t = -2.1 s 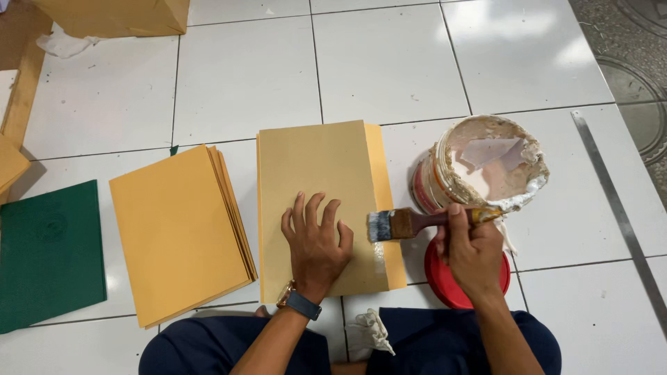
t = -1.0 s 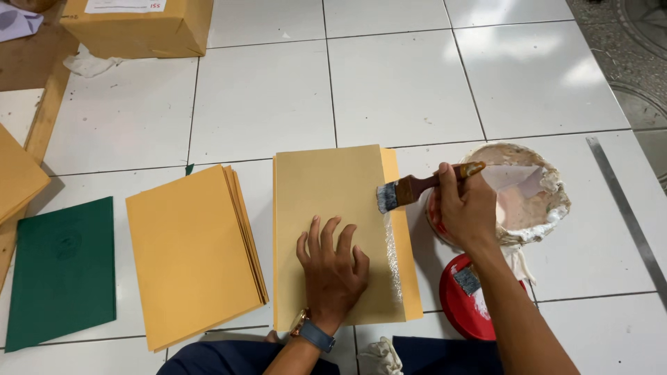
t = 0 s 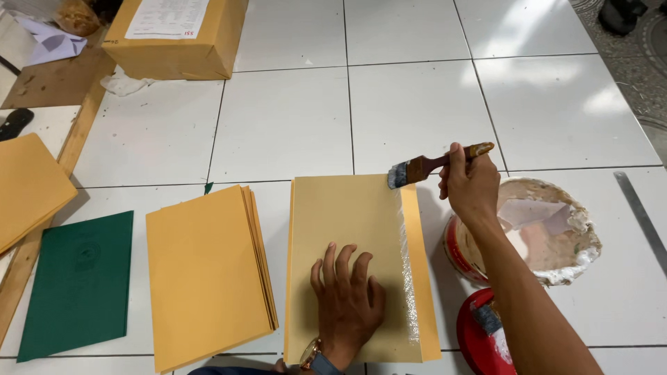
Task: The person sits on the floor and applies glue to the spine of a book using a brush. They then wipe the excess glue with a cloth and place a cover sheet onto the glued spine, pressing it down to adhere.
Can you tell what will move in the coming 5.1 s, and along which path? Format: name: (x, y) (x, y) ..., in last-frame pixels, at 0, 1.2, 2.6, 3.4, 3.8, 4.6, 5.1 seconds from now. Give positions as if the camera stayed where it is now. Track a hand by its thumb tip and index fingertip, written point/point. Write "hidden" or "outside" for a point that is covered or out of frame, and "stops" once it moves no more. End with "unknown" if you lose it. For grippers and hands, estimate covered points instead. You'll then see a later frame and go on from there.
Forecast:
wooden-handled glue brush: (434, 164) (480, 358) (465, 272) (437, 203) (440, 167) (430, 181) (445, 229)
right hand: (460, 139)/(448, 171) (522, 349)/outside (502, 261)/(477, 290) (460, 185)/(442, 223) (465, 152)/(447, 182) (452, 164)/(434, 195) (468, 214)/(449, 249)

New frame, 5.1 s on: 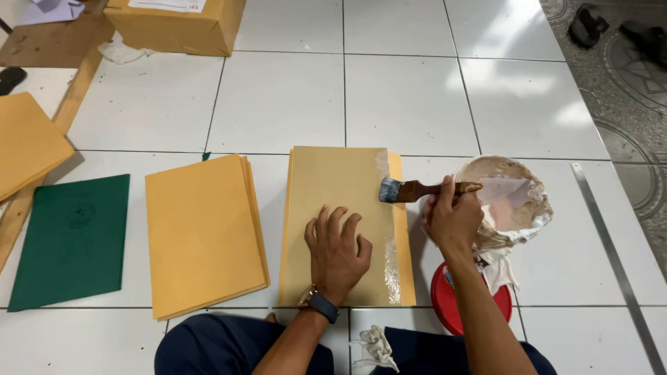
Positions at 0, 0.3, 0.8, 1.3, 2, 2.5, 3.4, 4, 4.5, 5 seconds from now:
wooden-handled glue brush: (427, 190) (437, 222) (433, 267) (441, 295) (443, 189) (436, 192) (512, 294) (494, 300) stops
left hand: (358, 239)/(358, 218) (358, 241)/(357, 221) (357, 240)/(356, 220) (357, 239)/(357, 221) (358, 241)/(358, 220) (359, 240)/(360, 219) (358, 239)/(359, 220) (357, 240)/(357, 220) (361, 236)/(370, 220) (379, 214)/(371, 217)
right hand: (447, 177)/(430, 207) (462, 206)/(440, 232) (460, 245)/(440, 276) (462, 279)/(450, 314) (463, 194)/(443, 196) (452, 195)/(434, 196) (530, 280)/(518, 293) (467, 287)/(465, 293) (413, 252)/(406, 251) (399, 225)/(400, 226)

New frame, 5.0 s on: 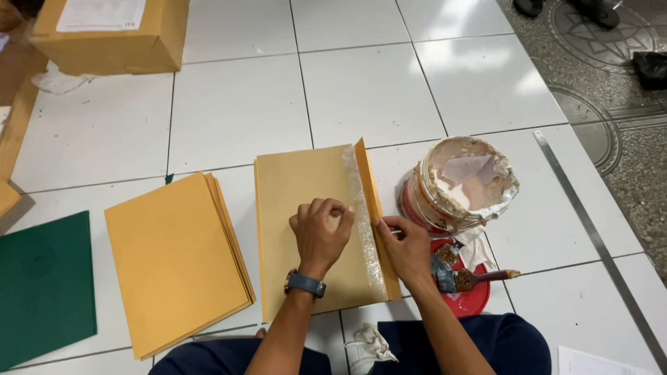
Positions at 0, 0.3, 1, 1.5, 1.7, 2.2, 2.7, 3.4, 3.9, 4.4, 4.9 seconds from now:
small white wiping cloth: (370, 344) (370, 344) (370, 344) (367, 340) (383, 340) (369, 227) (363, 204) (371, 227) (373, 246) (390, 306) (384, 291)
yellow cover sheet with folding flap: (374, 216) (363, 214) stops
left hand: (352, 211)/(345, 215) (369, 212)/(357, 223) (357, 215)/(353, 227) stops
right hand: (374, 218)/(375, 219) (364, 224)/(365, 228) (399, 265)/(398, 281) (368, 344)/(359, 333) (377, 331)/(366, 322) (368, 220)/(377, 213) (363, 197)/(371, 187) (368, 220)/(373, 214) (373, 237)/(378, 232) (384, 298)/(390, 287) (378, 279)/(387, 271)

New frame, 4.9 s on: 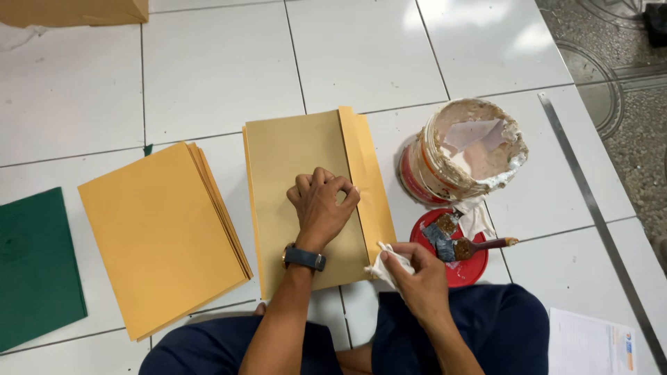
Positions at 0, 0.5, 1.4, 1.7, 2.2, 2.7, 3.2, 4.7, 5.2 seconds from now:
small white wiping cloth: (387, 266) (359, 143) (364, 164) (371, 180) (360, 120) (370, 101) (378, 202) (375, 210) (372, 205)
left hand: (355, 191)/(349, 200) (356, 193)/(348, 203) (355, 196)/(348, 202) (356, 193)/(350, 202) (354, 193)/(351, 202) (354, 192)/(351, 201) (357, 194)/(349, 203) (352, 196)/(342, 205) (333, 184)/(331, 168)
right hand: (380, 254)/(388, 245) (357, 137)/(367, 132) (364, 162)/(372, 156) (367, 178)/(370, 174) (363, 107)/(369, 107) (372, 95)/(367, 93) (380, 194)/(382, 185) (367, 208)/(374, 196) (365, 203)/(372, 200)

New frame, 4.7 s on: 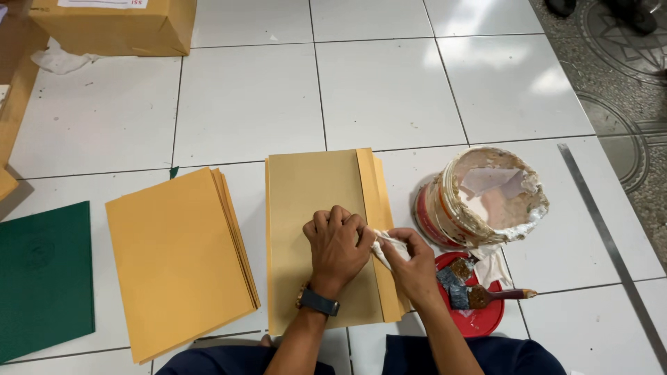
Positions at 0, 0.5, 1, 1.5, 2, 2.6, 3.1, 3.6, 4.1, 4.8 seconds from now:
small white wiping cloth: (389, 248) (386, 244) (364, 151) (388, 296) (372, 227) (374, 236) (409, 322) (403, 299) (392, 262) (392, 264)
left hand: (366, 231)/(356, 239) (348, 218)/(348, 202) (348, 216)/(346, 192) (348, 217)/(346, 196) (347, 218)/(345, 196) (348, 219)/(345, 197) (344, 219)/(345, 198) stops
right hand: (380, 244)/(388, 233) (379, 239)/(386, 237) (357, 142)/(363, 146) (379, 296)/(383, 289) (365, 226)/(375, 215) (365, 227)/(375, 215) (412, 313)/(412, 305) (394, 290)/(395, 287) (406, 256)/(396, 254) (390, 268)/(393, 264)

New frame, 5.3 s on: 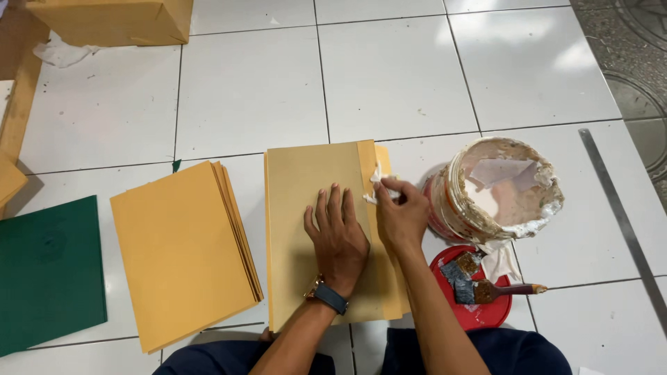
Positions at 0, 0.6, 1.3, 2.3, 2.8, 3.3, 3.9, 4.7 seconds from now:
small white wiping cloth: (380, 186) (374, 151) (386, 233) (365, 166) (369, 169) (392, 286) (374, 155) (373, 187)
right hand: (379, 183)/(381, 181) (373, 148)/(379, 144) (381, 234)/(387, 228) (361, 164)/(363, 160) (366, 172)/(370, 167) (381, 295)/(387, 281) (367, 155)/(374, 151) (368, 186)/(375, 180)

